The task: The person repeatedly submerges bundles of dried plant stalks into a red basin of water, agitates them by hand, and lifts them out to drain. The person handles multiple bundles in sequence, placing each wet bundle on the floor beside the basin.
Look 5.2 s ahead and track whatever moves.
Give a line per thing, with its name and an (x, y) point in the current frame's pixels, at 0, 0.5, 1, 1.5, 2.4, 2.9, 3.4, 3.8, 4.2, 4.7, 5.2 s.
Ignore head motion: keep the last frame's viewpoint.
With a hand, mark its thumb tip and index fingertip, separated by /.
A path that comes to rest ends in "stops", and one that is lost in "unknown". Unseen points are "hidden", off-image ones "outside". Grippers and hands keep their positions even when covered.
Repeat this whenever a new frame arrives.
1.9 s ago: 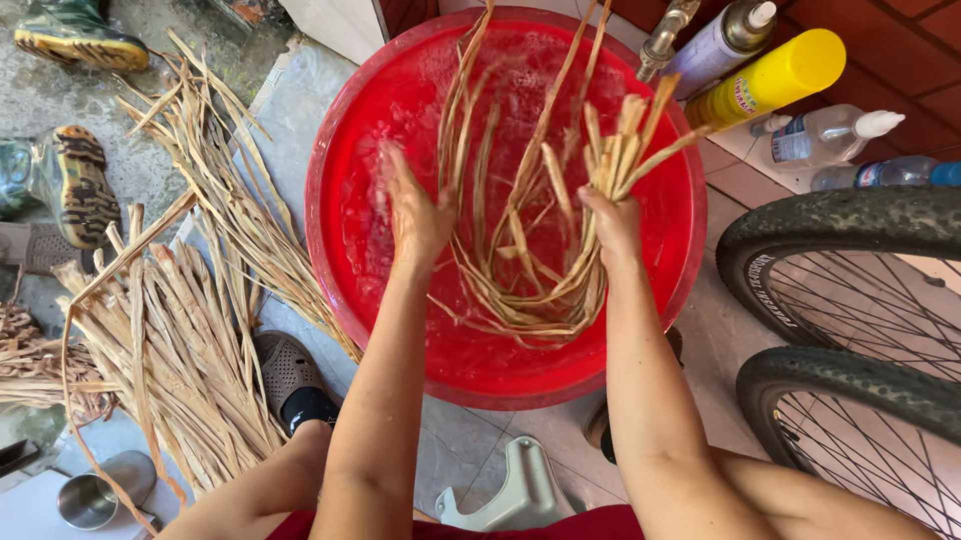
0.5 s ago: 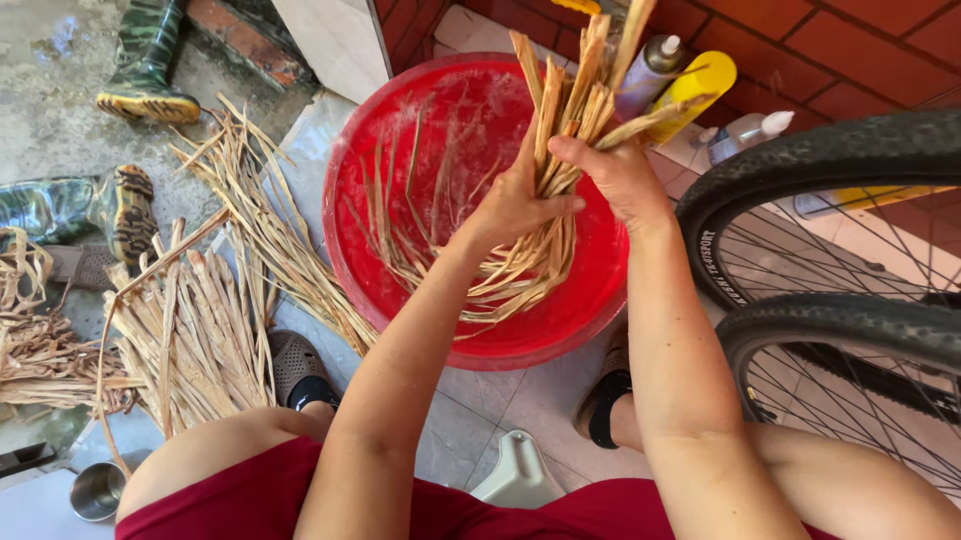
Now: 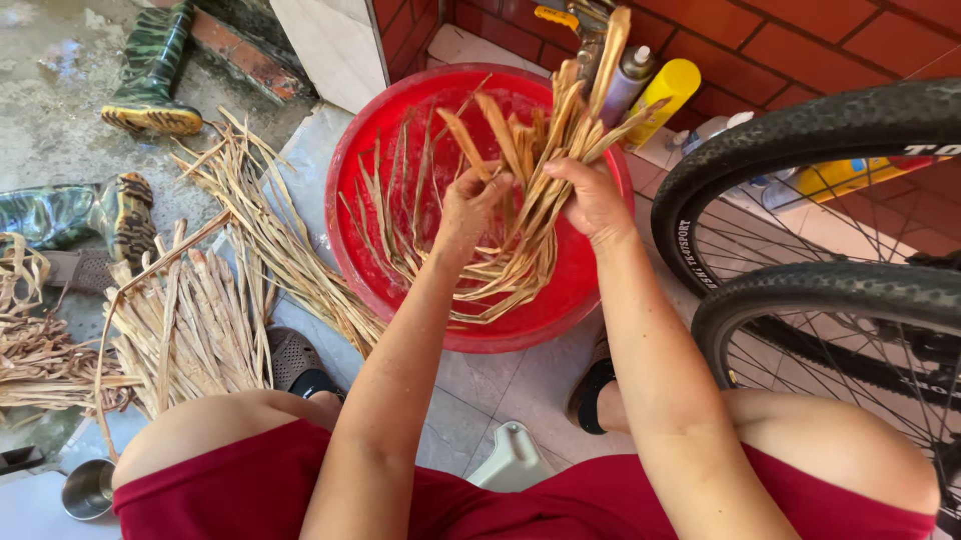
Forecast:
bundle of dried plant stalks: (529, 240) (522, 269) (517, 271) (487, 278) (495, 301) (476, 295) (475, 298) (467, 296) (471, 298) (572, 161) (468, 225)
left hand: (509, 178)/(508, 164) (496, 186)/(498, 176) (425, 194)/(402, 173) (540, 248)/(508, 181) (552, 271)/(545, 209) (542, 258)/(539, 227) (529, 253)/(529, 221) (524, 235)/(518, 204) (545, 230)/(525, 183) (442, 213)/(413, 156) (474, 285)/(472, 249)
right hand: (550, 164)/(550, 128) (533, 185)/(538, 156) (547, 179)/(558, 157) (506, 194)/(507, 161) (582, 111)/(558, 103) (571, 117)/(552, 96) (618, 115)/(575, 99) (527, 164)/(528, 104) (509, 185)/(515, 143) (664, 119)/(729, 88) (498, 233)/(515, 209)

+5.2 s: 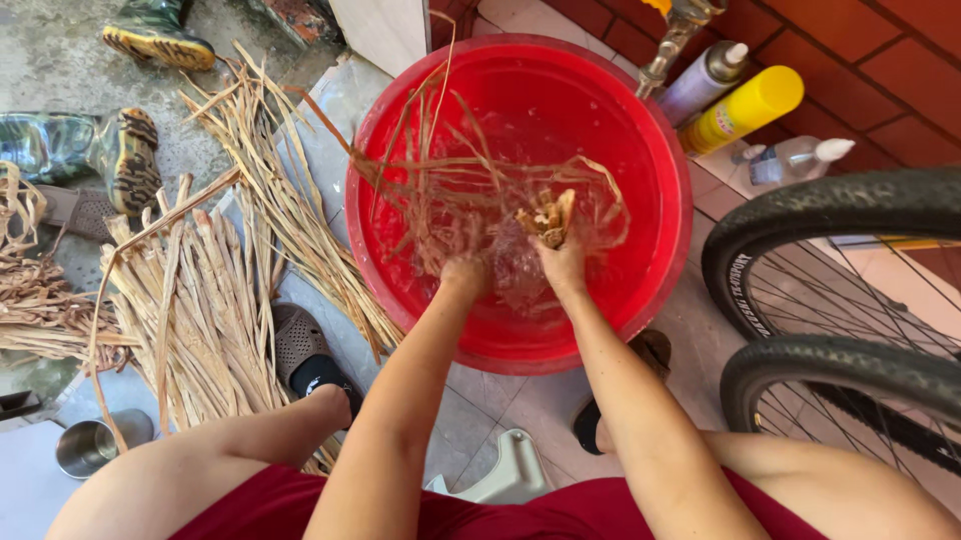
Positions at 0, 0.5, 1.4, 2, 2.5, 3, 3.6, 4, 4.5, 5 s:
bundle of dried plant stalks: (503, 225) (498, 263) (677, 80) (149, 85) (288, 203) (298, 236) stops
bundle of dried plant stalks: hidden hidden hidden hidden hidden hidden hidden (222, 342) (242, 358) (89, 389)
long bent dried stalk: (114, 255) (114, 255) (114, 255) (114, 255) (114, 255) (88, 277) (45, 237) hidden hidden hidden
left hand: (495, 275)/(497, 236) (496, 276)/(495, 269) outside (292, 399)/(359, 310) (383, 262)/(318, 235) (200, 198)/(185, 201) (43, 277)/(14, 274) (271, 358)/(185, 341) (272, 384)/(249, 382) (108, 399)/(93, 375)
right hand: (530, 227)/(551, 201) (524, 221)/(536, 194) (724, 78)/(755, 11) (406, 284)/(409, 230) (404, 317)/(407, 258) (408, 323)/(411, 263) (409, 319)/(413, 259) (412, 310)/(412, 252) (411, 304)/(412, 247) (408, 296)/(413, 242)

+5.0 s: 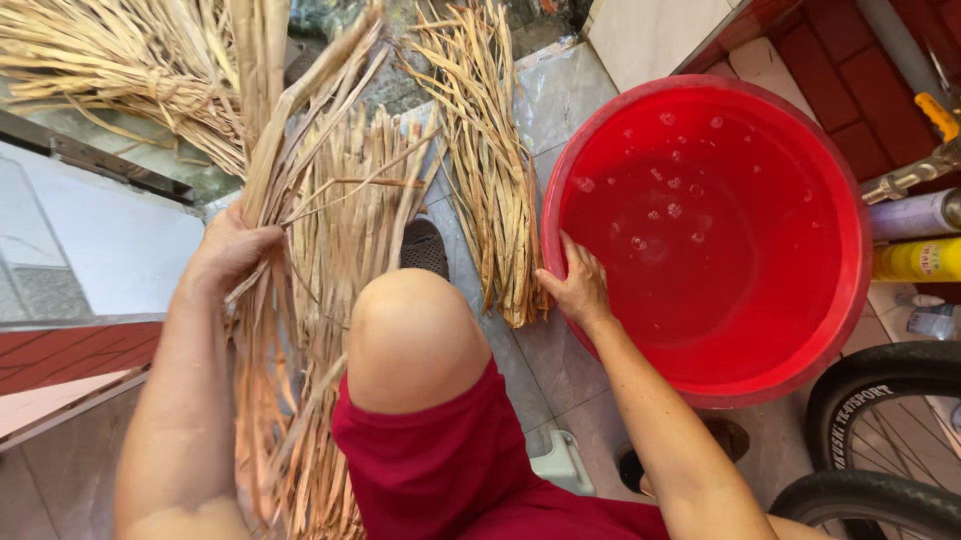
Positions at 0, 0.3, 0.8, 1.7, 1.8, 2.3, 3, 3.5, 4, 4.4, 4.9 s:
bundle of dried plant stalks: (267, 218) (179, 197) (460, 61) (529, 189) (560, 243) (583, 264) (589, 290) (601, 206) (538, 191) (544, 203) (696, 228)
left hand: (278, 233)/(273, 208) (203, 195)/(206, 142) (537, 71)/outside (612, 271)/(652, 203) (644, 292)/(674, 220) (577, 237)/(554, 220) (636, 309)/(677, 254) (674, 269)/(734, 239) (613, 281)/(657, 264) (660, 298)/(696, 263) (613, 197)/(627, 172)
right hand: (539, 273)/(565, 229) (530, 274)/(564, 230) (708, 189)/(668, 94) (739, 253)/(693, 225) (765, 274)/(722, 235) (699, 260)/(684, 246) (731, 264)/(696, 252) (781, 273)/(752, 251) (720, 281)/(708, 267) (734, 275)/(727, 269) (883, 281)/(936, 283)

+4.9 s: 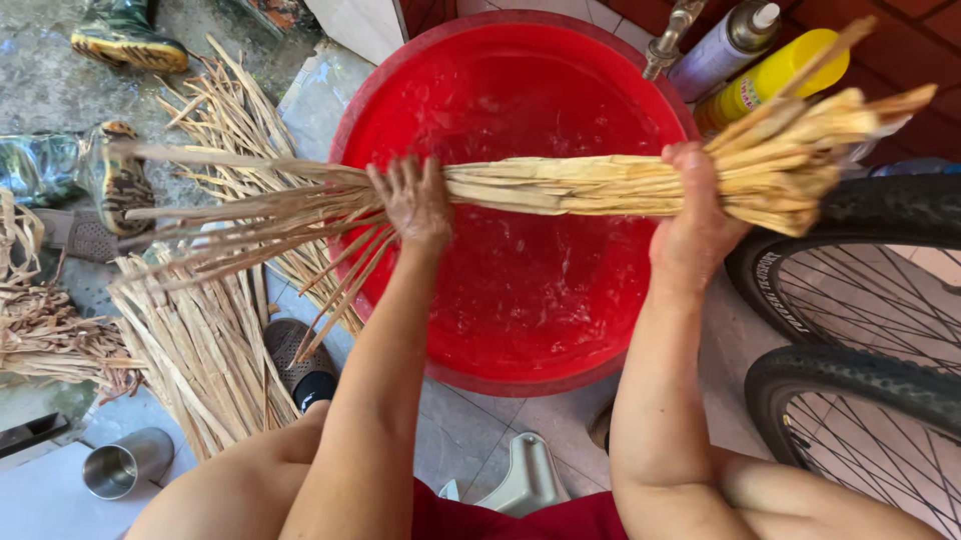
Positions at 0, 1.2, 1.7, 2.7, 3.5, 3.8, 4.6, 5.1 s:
bundle of dried plant stalks: (510, 185) (501, 307) (515, 293) (529, 317) (488, 282) (501, 254) (497, 225) (520, 248)
left hand: (438, 183)/(434, 151) (531, 271)/(517, 257) (492, 149)/(521, 137) (581, 247)/(568, 197) (517, 303)/(502, 261) (553, 269)/(544, 241) (499, 245)/(495, 214) (546, 243)/(527, 243)
right hand: (690, 159)/(742, 131) (554, 185)/(558, 168) (527, 140)/(541, 138) (590, 162)/(563, 158) (589, 201)/(606, 189) (631, 150)/(665, 134) (536, 192)/(549, 178) (556, 198)/(569, 181)

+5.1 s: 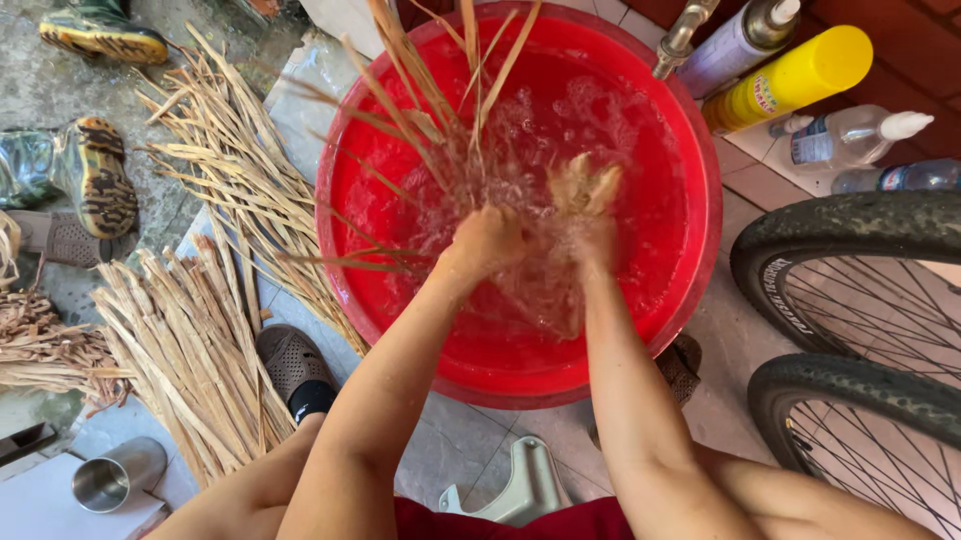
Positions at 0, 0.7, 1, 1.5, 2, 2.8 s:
bundle of dried plant stalks: (518, 247) (637, 202) (547, 270) (505, 263) (512, 249) (528, 252)
left hand: (545, 244)/(526, 242) (450, 147)/(527, 120) (506, 149)/(511, 159) (480, 180)/(476, 196) (502, 196)/(523, 199) (439, 168)/(484, 166)
right hand: (556, 195)/(568, 178) outside/(926, 235) (597, 165)/(602, 160) (531, 167)/(577, 139) (511, 174)/(528, 187) (571, 174)/(573, 175)

